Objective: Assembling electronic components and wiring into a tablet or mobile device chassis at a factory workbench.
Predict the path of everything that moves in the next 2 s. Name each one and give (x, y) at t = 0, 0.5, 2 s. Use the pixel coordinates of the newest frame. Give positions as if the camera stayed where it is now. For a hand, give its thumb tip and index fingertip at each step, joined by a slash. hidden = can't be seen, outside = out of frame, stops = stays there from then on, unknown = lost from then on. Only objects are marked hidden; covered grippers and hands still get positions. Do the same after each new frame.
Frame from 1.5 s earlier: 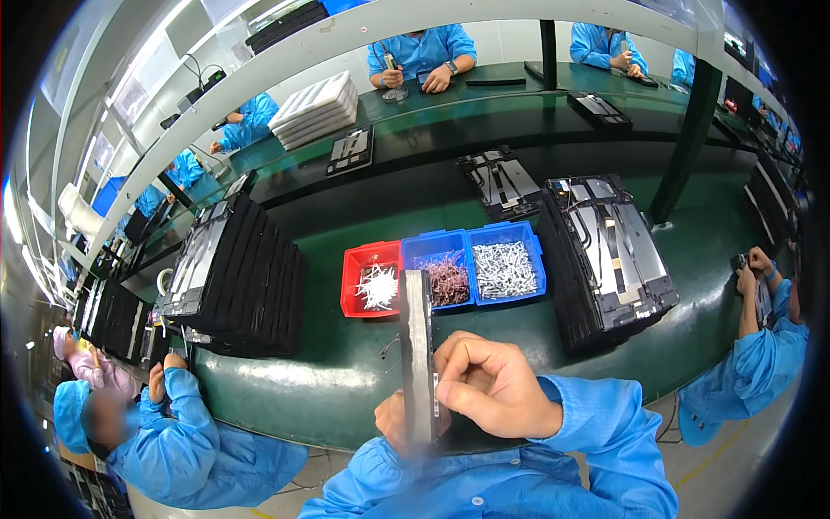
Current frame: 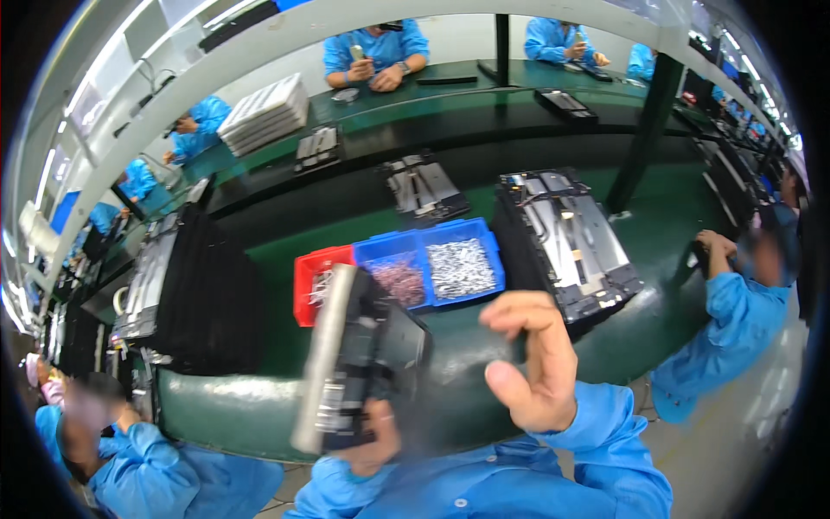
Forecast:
black and silver tablet chassis: (359, 357) (578, 231) (486, 240)
black and silver tablet chassis: (423, 188) (423, 188) (383, 194)
left hand: (383, 405)/(348, 382) (440, 367)/(435, 340) (336, 349)/(334, 349)
right hand: (477, 377)/(489, 321) (639, 257)/(629, 232) (417, 226)/(409, 202)

